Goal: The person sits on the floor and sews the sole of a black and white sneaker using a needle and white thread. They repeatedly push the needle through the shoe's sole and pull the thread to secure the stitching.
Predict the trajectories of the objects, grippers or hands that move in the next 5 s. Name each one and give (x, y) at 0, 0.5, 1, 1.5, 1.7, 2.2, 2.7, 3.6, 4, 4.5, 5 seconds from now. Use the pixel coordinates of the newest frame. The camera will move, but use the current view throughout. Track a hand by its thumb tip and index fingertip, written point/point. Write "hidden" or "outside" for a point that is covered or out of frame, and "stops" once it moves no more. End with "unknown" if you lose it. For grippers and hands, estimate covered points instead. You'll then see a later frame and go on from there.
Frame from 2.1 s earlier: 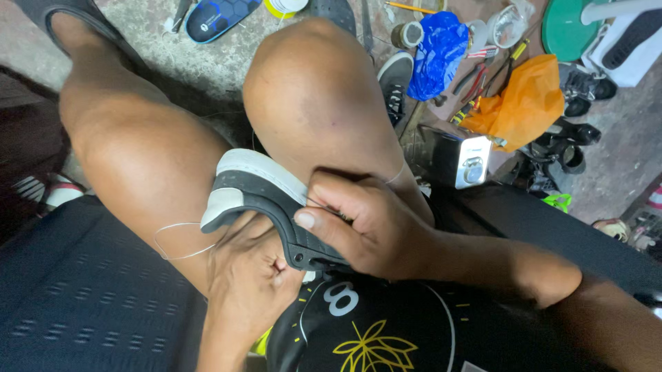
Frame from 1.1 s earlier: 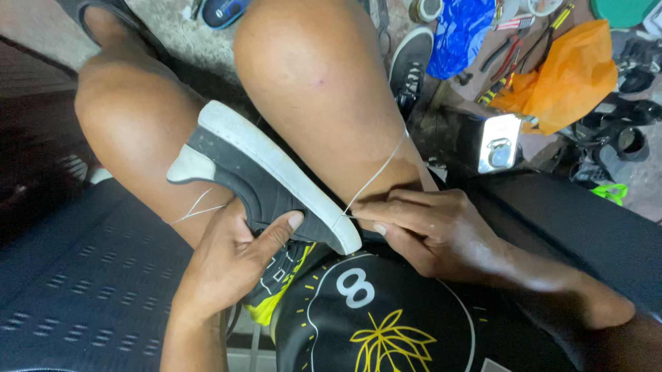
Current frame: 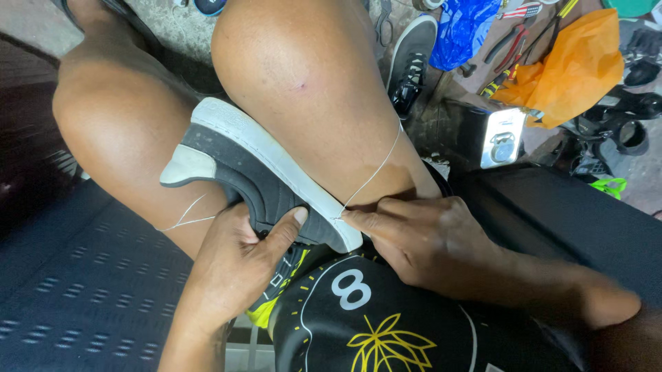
stitching needle with wooden handle: (341, 217) (338, 214) (339, 215) (341, 217) (340, 217) (343, 212) (344, 217) (338, 212) (353, 202) (372, 189) (393, 175)
white thread: (374, 174) (374, 174) (374, 174) (187, 235) (185, 221) (177, 208) (384, 165) (369, 161) (379, 154) (379, 161) (367, 189)
left hand: (302, 210)/(289, 232) (310, 205)/(311, 205) (303, 208)/(295, 222) (129, 248)/(111, 221) (228, 240)/(216, 223) (157, 247)/(186, 252) (259, 218)/(254, 231) (296, 226)/(302, 193) (294, 227)/(293, 204) (316, 216)/(312, 192) (281, 203)/(286, 189)
right hand: (376, 239)/(349, 210) (370, 244)/(351, 210) (351, 235)/(343, 211) (366, 222)/(352, 210) (365, 220)/(352, 208) (363, 225)/(354, 209) (363, 228)/(354, 213) (368, 228)/(349, 208) (355, 226)/(358, 208) (348, 228)/(381, 206) (400, 186)/(427, 173)

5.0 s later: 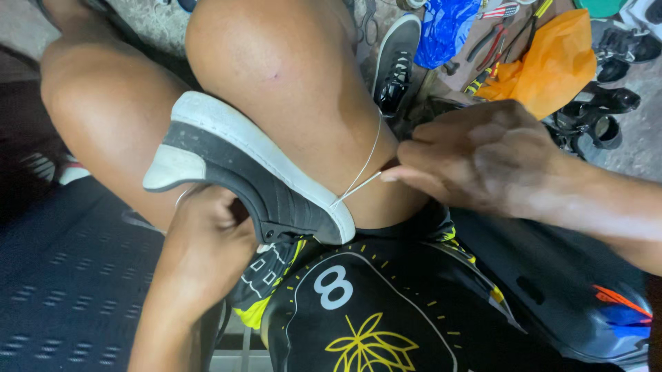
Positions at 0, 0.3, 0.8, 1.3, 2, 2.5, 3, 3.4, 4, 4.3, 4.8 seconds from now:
black and white sneaker: (253, 174) (258, 172) (246, 170) (237, 173) (239, 173) (254, 179) (258, 172) (248, 173) (249, 175) (244, 179) (254, 178)
stitching needle with wooden handle: (385, 170) (388, 187) (396, 201) (404, 216) (397, 214) (391, 212) (354, 216) (348, 220) stops
white thread: (360, 186) (361, 200) (338, 204) (345, 235) (353, 178) (352, 153) (173, 235) (132, 211) (371, 146) (149, 251) (172, 204)
left hand: (273, 201)/(278, 186) (268, 230)/(256, 221) (322, 213)/(317, 208) (354, 248)/(332, 169) (364, 240)/(300, 149) (223, 245)/(210, 218) (114, 232)/(102, 290) (241, 236)/(229, 231) (224, 227)/(187, 254) outside/(12, 282) (261, 243)/(244, 235)
right hand: (392, 181)/(418, 168) (394, 197)/(430, 186) (363, 253)/(358, 213) (372, 240)/(370, 229) (403, 187)/(380, 160) (380, 228)/(353, 180) (328, 239)/(321, 197) (329, 253)/(310, 178) (352, 247)/(332, 201) (456, 143)/(451, 130) (348, 239)/(342, 200)

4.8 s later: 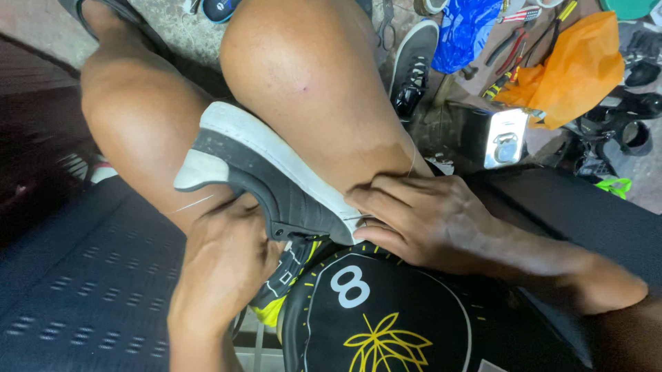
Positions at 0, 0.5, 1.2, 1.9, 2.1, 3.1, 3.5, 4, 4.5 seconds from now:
stitching needle with wooden handle: (360, 217) (370, 217) (383, 211) (392, 178) (376, 202) hidden hidden (350, 208) (347, 206)
white thread: (197, 203) (196, 200) (380, 213) (392, 136) (393, 145) (379, 126) (379, 154) (393, 157) (393, 157)
left hand: (278, 241)/(262, 233) (277, 239)/(269, 226) (261, 225)/(256, 231) (273, 237)/(260, 234) (271, 236)/(259, 237) (279, 234)/(266, 233) (301, 252)/(274, 225) (312, 221)/(316, 217) (313, 222)/(313, 219)
right hand: (362, 238)/(356, 200) (378, 229)/(380, 219) (391, 224)/(395, 210) (378, 205)/(388, 217) (355, 218)/(369, 221) (327, 191)/(351, 196) (444, 140)/(411, 147) (384, 221)/(362, 203) (380, 220)/(359, 198)

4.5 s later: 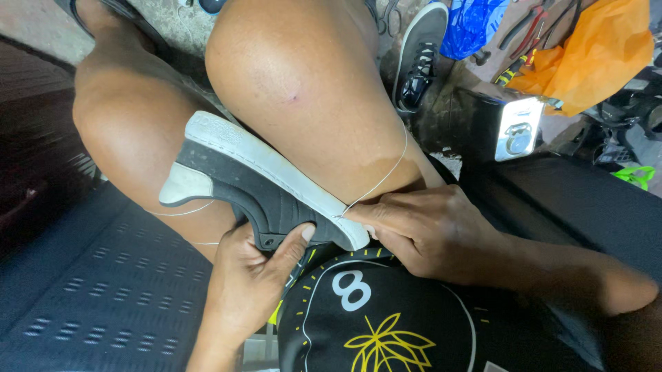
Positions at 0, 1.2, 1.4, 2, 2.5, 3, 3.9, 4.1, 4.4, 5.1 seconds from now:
black and white sneaker: (263, 184) (259, 177) (257, 177) (271, 190) (296, 159) (299, 191) (328, 193) (317, 193) (299, 195) (294, 195)
stitching needle with wooden handle: (342, 216) hidden hidden (342, 218) (347, 196) (350, 184) hidden hidden hidden hidden
white thread: (383, 180) (383, 180) (383, 180) (220, 272) (105, 251) (150, 262) (230, 227) (218, 228) (382, 214) (395, 220)
left hand: (308, 232)/(309, 228) (310, 222)/(302, 235) (284, 243)/(275, 247) (254, 250)/(236, 240) (222, 212)/(244, 200) (285, 246)/(294, 251) (332, 239)/(334, 237) (338, 237)/(343, 226) (316, 228)/(324, 224) (364, 231)/(360, 226)
right hand: (376, 231)/(354, 208) (326, 232)/(320, 203) (350, 222)/(341, 206) (354, 229)/(359, 219) (355, 189)/(352, 180) (356, 186)/(352, 184) (392, 237)/(393, 221) (381, 233)/(403, 214) (384, 226)/(409, 197) (391, 265)/(406, 230)

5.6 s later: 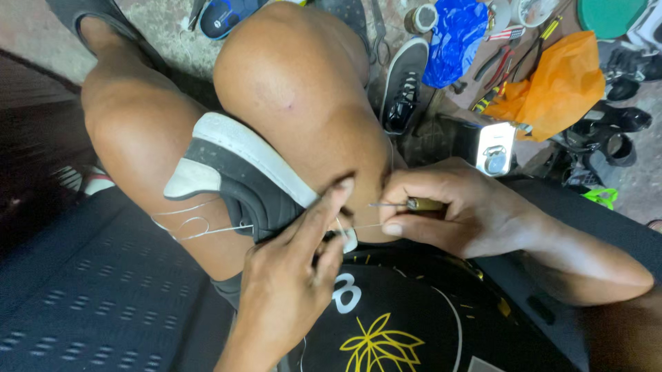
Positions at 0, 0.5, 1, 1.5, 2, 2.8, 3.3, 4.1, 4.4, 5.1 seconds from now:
black and white sneaker: (257, 181) (259, 173) (260, 173) (264, 184) (265, 180) (267, 183) (264, 184) (265, 186) stops
stitching needle with wooden handle: (416, 205) (396, 216) (379, 226) (362, 235) (348, 223) (337, 215) (395, 183) (360, 178) (351, 191) (334, 216)
white thread: (360, 226) (360, 161) (356, 155) (196, 234) (187, 223) (377, 148) (378, 135) (381, 142) (400, 168) (400, 168)
left hand: (339, 241)/(333, 173) (363, 244)/(310, 159) (357, 234)/(313, 157) (256, 241)/(239, 226) (87, 232)/(76, 260) (265, 233)/(254, 238) (273, 234)/(272, 219) (281, 241)/(263, 238) (280, 255)/(257, 235) (304, 232)/(303, 232)
right hand: (389, 228)/(391, 221) (479, 54)/(497, 19) (362, 228)/(341, 186) (349, 278)/(333, 206) (324, 246)/(315, 192) (351, 237)/(352, 210) (375, 204)/(387, 215) (338, 195)/(355, 207) (400, 179)/(383, 189) (370, 228)/(345, 211)

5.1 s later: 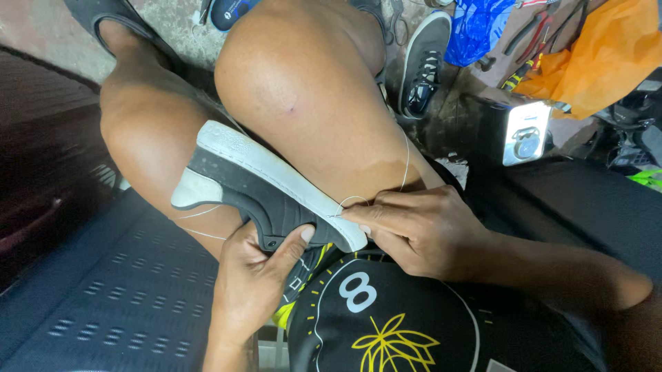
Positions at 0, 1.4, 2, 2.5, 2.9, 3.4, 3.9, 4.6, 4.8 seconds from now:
black and white sneaker: (269, 190) (269, 187) (267, 184) (269, 176) (284, 198) (304, 197) (281, 194) (272, 195) (279, 191)
stitching needle with wooden handle: (337, 215) (336, 212) (338, 216) (339, 219) (340, 222) (385, 225) (339, 221) (333, 218) (340, 218)
white thread: (405, 165) (405, 165) (405, 165) (405, 165) (197, 278) (264, 277) (191, 238) (190, 219) (193, 214)
left hand: (309, 231)/(308, 231) (311, 231)/(309, 226) (317, 223)/(311, 221) (318, 219)/(316, 224) (115, 279)/(123, 280) (249, 280)/(248, 280) (270, 229)/(268, 236) (308, 230)/(312, 208) (285, 235)/(289, 231)
right hand: (374, 227)/(348, 210) (375, 226)/(345, 205) (367, 239)/(347, 206) (341, 236)/(339, 215) (359, 229)/(349, 215) (374, 233)/(364, 221) (353, 230)/(351, 215) (356, 232)/(345, 213) (365, 238)/(348, 214)

